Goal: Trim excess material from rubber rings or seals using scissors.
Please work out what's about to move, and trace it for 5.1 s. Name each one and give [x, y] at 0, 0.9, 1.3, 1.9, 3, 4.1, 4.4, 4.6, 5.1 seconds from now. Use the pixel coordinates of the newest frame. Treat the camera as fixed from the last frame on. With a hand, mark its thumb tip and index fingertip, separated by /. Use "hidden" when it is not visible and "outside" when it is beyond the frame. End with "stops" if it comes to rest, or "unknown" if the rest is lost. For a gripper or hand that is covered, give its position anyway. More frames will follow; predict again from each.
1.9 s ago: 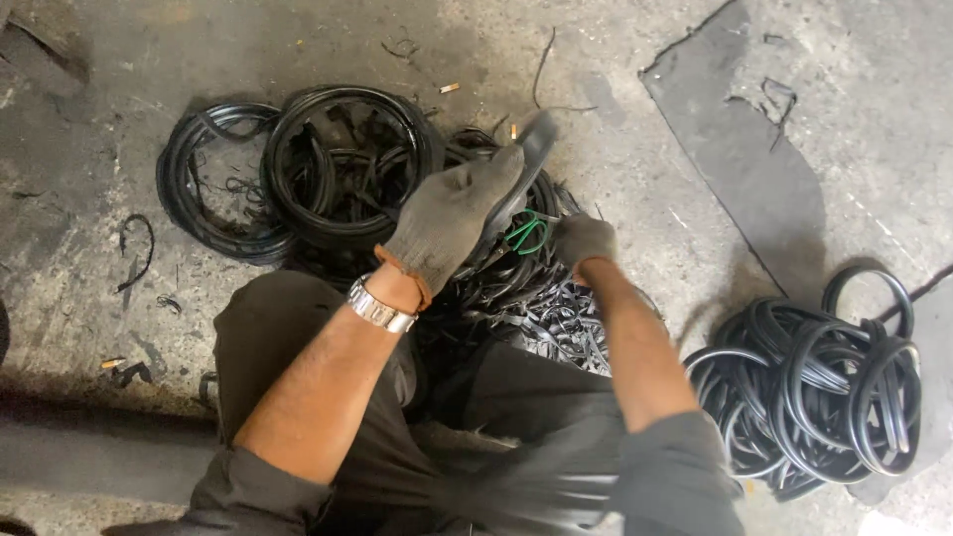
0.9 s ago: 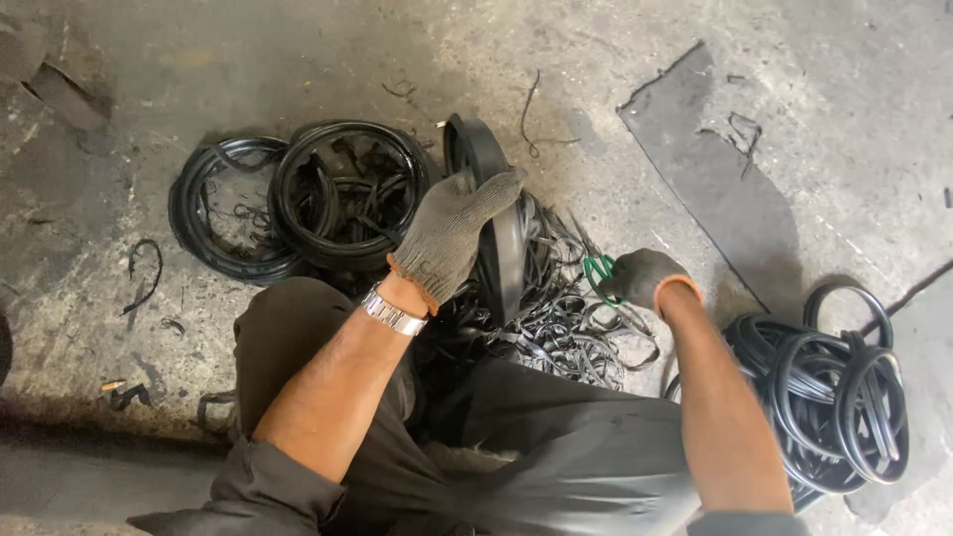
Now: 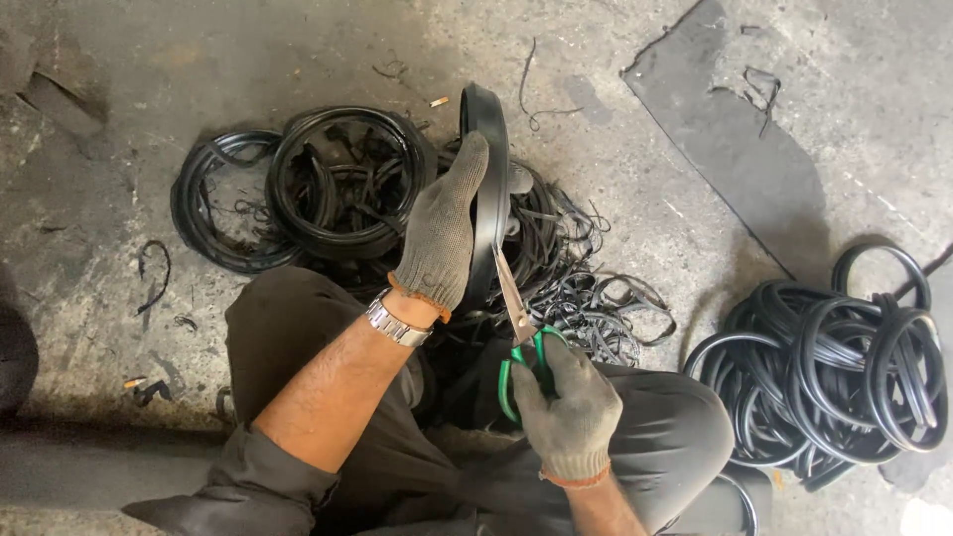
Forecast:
black rubber ring: [484, 201] [482, 219] [469, 219] [472, 220] [502, 232] [508, 220] [509, 219] [504, 216] [500, 259]
green-handled scissors: [524, 335] [512, 334] [505, 331] [499, 328] [531, 356] [529, 342] [532, 344] [534, 347] [528, 356]
left hand: [480, 146]/[514, 174] [459, 141]/[498, 167] [446, 135]/[485, 148] [451, 151]/[485, 152] [491, 178]/[519, 184] [508, 192]/[531, 187] [513, 198]/[535, 194] [509, 206]/[516, 213] [508, 264]/[528, 263]
right hand: [520, 365]/[543, 337] [519, 368]/[540, 345] [507, 373]/[536, 343] [497, 370]/[536, 348] [528, 398]/[556, 372] [534, 383]/[555, 356] [522, 380]/[549, 373] [513, 379]/[542, 372] [511, 392]/[538, 378]

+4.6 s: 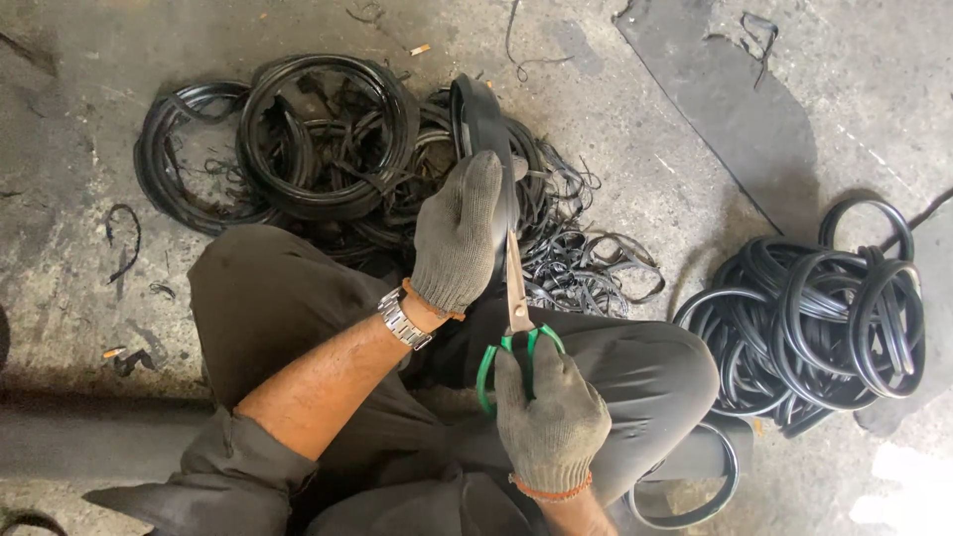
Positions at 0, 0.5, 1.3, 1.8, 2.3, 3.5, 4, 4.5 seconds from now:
black rubber ring: [488, 179] [485, 226] [448, 258] [436, 256] [437, 254] [453, 238] [475, 236] [462, 257]
green-handled scissors: [520, 328] [514, 338] [485, 383] [479, 392] [476, 384] [489, 327] [540, 270] [533, 356]
left hand: [493, 168]/[502, 175] [493, 231]/[514, 229] [429, 212]/[473, 230] [407, 216]/[449, 216] [415, 218]/[453, 216] [463, 254]/[460, 239] [478, 265]/[485, 260] [457, 254]/[472, 244]
right hand: [501, 350]/[530, 342] [499, 363]/[526, 348] [478, 407]/[500, 382] [468, 421]/[492, 392] [461, 408]/[491, 386] [477, 355]/[496, 346] [542, 275]/[555, 292] [532, 381]/[541, 357]

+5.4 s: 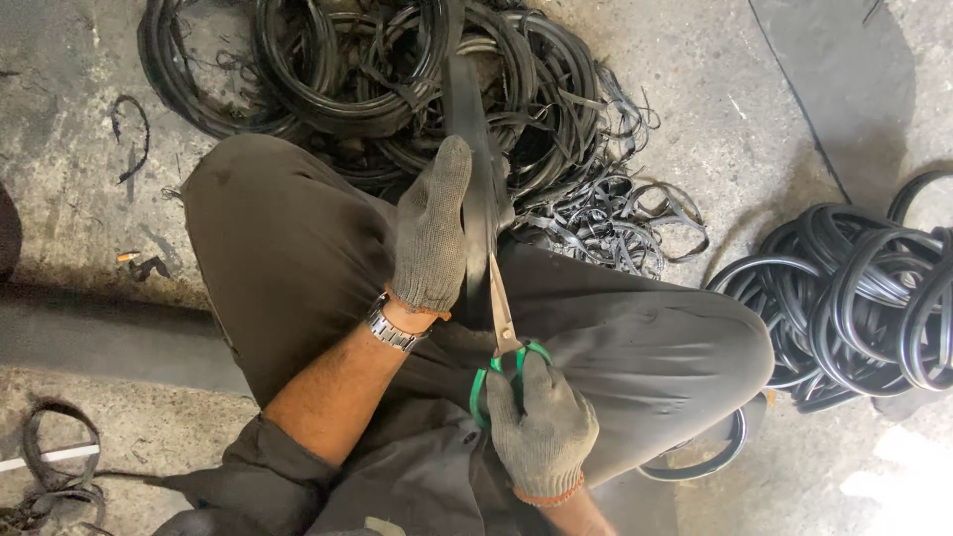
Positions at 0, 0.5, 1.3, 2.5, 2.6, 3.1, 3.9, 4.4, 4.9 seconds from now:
black rubber ring: [474, 191] [483, 180] [532, 189] [485, 179] [487, 176] [499, 179] [481, 169] [490, 168] [503, 177]
green-handled scissors: [506, 345] [510, 335] [574, 250] [508, 341] [510, 337] [524, 350] [509, 335] [516, 308] [542, 272]
left hand: [456, 154]/[488, 156] [474, 163]/[508, 165] [550, 239]/[535, 270] [472, 157]/[508, 158] [475, 160]/[514, 163] [480, 163]/[514, 166] [475, 177]/[492, 156] [484, 179]/[512, 173] [506, 196]/[527, 194]
right hand: [493, 373]/[528, 350] [492, 367]/[526, 350] [571, 280]/[571, 276] [492, 371]/[523, 351] [495, 365]/[522, 349] [517, 373]/[537, 350] [493, 364]/[526, 347] [503, 340]/[525, 328] [536, 300]/[553, 295]

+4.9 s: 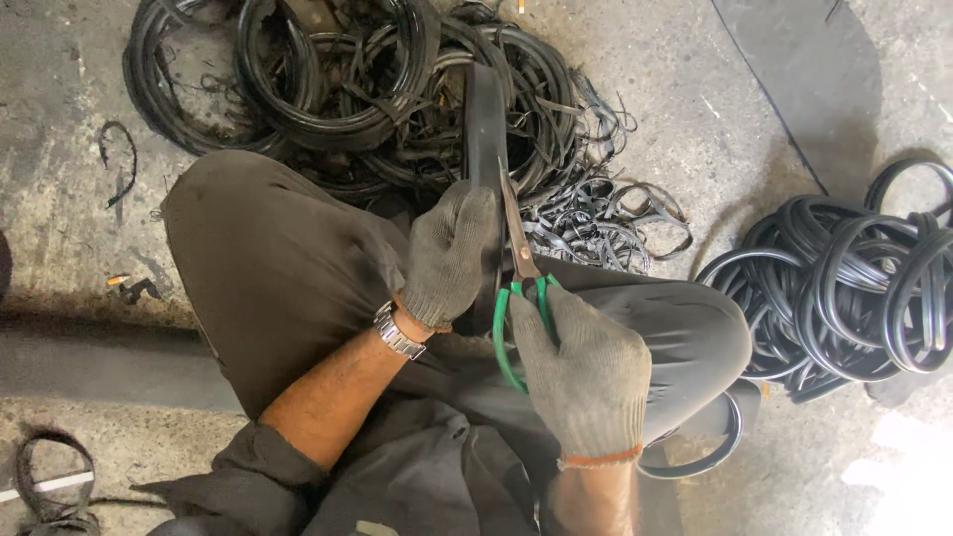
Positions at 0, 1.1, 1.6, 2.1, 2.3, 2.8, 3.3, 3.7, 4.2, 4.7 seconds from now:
black rubber ring: [482, 182] [441, 173] [447, 175] [457, 194] [464, 192] [485, 191] [473, 199] [455, 193] [457, 184] [482, 179]
green-handled scissors: [524, 272] [487, 350] [484, 339] [484, 327] [489, 309] [527, 276] [508, 322] [499, 331] [499, 331] [517, 298]
left hand: [486, 200]/[507, 197] [415, 137]/[458, 154] [429, 160]/[457, 159] [438, 150]/[476, 177] [452, 160]/[483, 181] [488, 205]/[506, 214] [452, 171]/[503, 180] [431, 155]/[479, 178] [445, 167]/[477, 152] [486, 195]/[510, 186]
right hand: [519, 300]/[536, 295] [478, 382]/[504, 358] [469, 369]/[499, 349] [469, 357]/[498, 336] [473, 338]/[501, 327] [526, 295]/[539, 278] [504, 349]/[520, 320] [492, 362]/[517, 335] [486, 359]/[516, 337] [505, 327]/[525, 310]

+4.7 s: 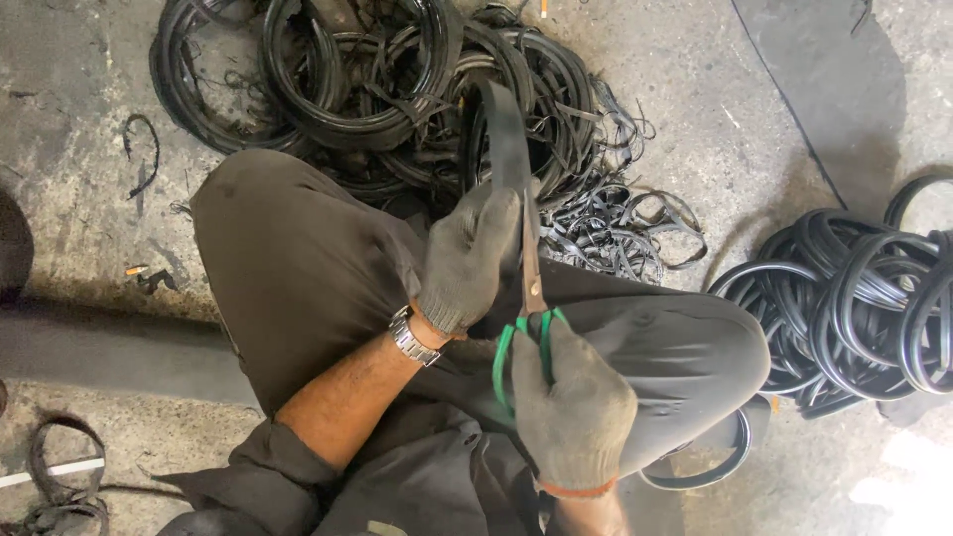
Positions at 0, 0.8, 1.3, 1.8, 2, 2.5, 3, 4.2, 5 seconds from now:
black rubber ring: [502, 186] [485, 208] [477, 200] [477, 204] [479, 198] [510, 191] [512, 221] [509, 191] [520, 238]
green-handled scissors: [533, 305] [524, 338] [512, 332] [512, 332] [510, 323] [552, 270] [560, 328] [549, 297] [608, 306]
left hand: [506, 202]/[528, 193] [465, 169]/[488, 164] [453, 153]/[482, 150] [454, 158]/[483, 155] [466, 177]/[472, 163] [516, 216]/[526, 218] [496, 199]/[513, 189] [516, 210]/[527, 209] [512, 186]/[541, 183]
right hand: [521, 335]/[540, 318] [521, 363]/[536, 342] [505, 364]/[524, 339] [500, 361]/[520, 340] [496, 353]/[523, 340] [541, 293]/[557, 288] [564, 353]/[572, 325] [541, 321]/[553, 312] [614, 336]/[616, 315]

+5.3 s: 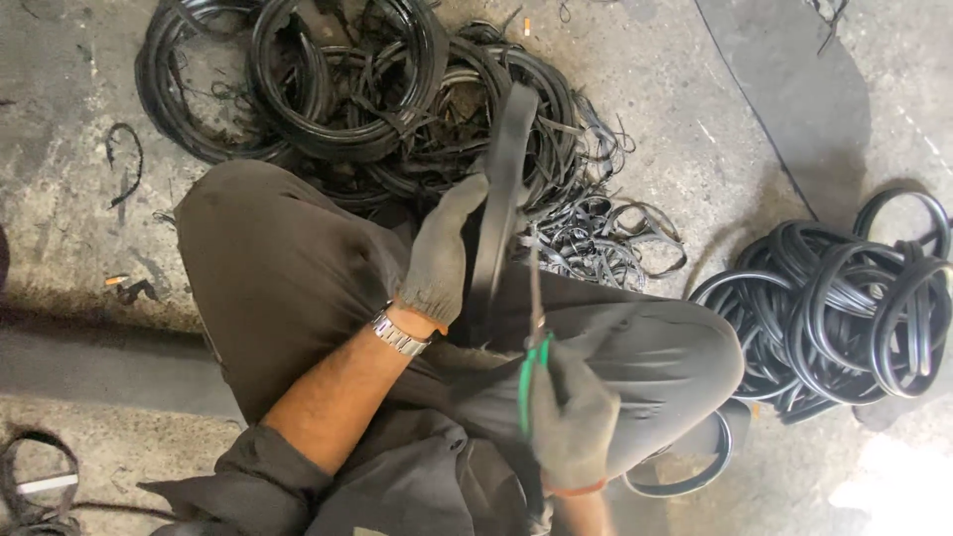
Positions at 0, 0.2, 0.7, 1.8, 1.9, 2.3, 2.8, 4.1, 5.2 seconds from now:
black rubber ring: [500, 208] [483, 179] [465, 193] [504, 229] [501, 216] [449, 192] [452, 197] [487, 208] [473, 195]
green-handled scissors: [536, 339] [506, 350] [496, 334] [569, 292] [562, 309] [502, 341] [490, 336] [530, 323] [494, 308]
left hand: [475, 177]/[512, 180] [462, 173]/[495, 180] [454, 174]/[484, 185] [501, 225]/[516, 206] [487, 228]/[493, 238] [436, 167]/[472, 174] [428, 160]/[473, 180] [462, 204]/[484, 193] [457, 187]/[479, 184]
right hand: [543, 362]/[544, 337] [501, 378]/[519, 351] [481, 361]/[509, 347] [564, 316]/[577, 301] [561, 331]/[572, 310] [497, 369]/[515, 344] [476, 363]/[508, 343] [534, 349]/[546, 326] [482, 338]/[505, 325]

